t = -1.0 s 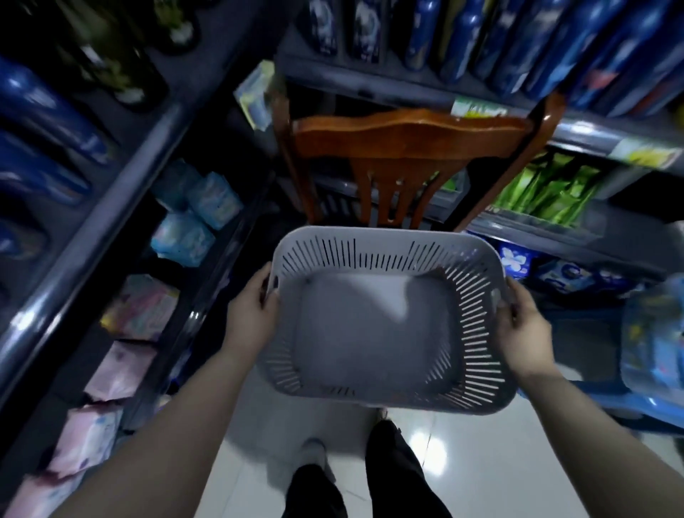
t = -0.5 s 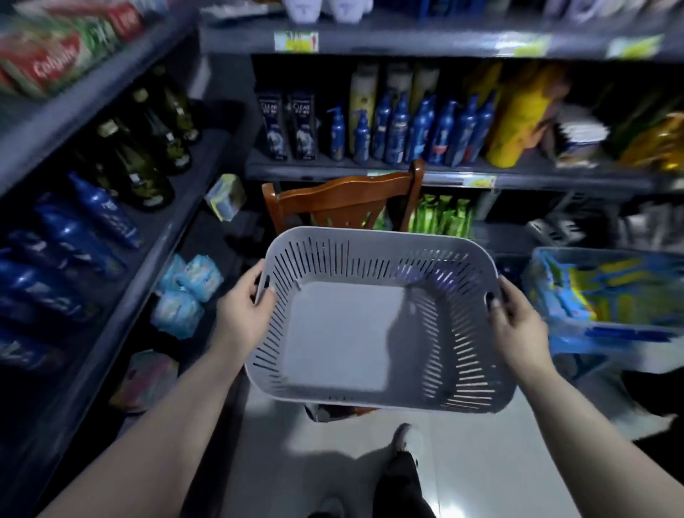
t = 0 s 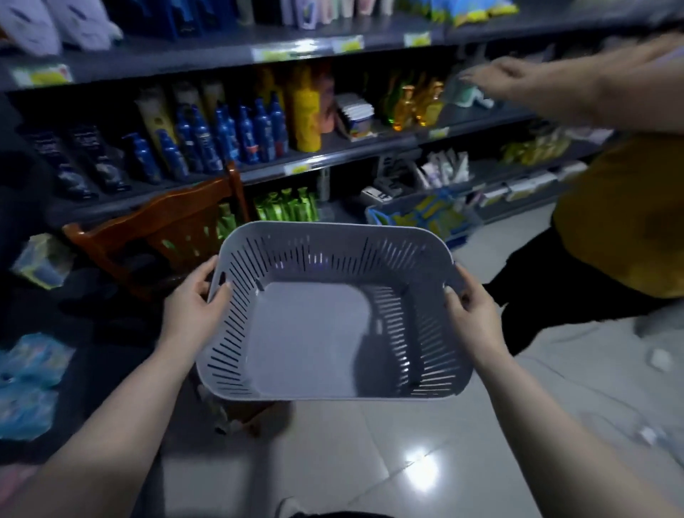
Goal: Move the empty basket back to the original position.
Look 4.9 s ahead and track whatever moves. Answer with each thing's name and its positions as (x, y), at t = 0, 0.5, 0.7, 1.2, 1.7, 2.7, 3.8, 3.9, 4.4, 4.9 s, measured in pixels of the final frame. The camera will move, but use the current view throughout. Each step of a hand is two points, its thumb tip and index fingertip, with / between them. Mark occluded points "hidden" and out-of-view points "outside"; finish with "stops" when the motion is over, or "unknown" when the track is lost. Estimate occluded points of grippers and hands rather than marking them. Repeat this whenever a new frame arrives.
gray slotted plastic basket: (336, 312) (582, 386) outside outside outside outside outside outside outside outside
left hand: (231, 281)/(217, 253) (468, 307)/(465, 277) (561, 332)/(559, 301) outside outside outside outside outside outside outside
right hand: (446, 285)/(452, 263) outside outside outside outside outside unknown

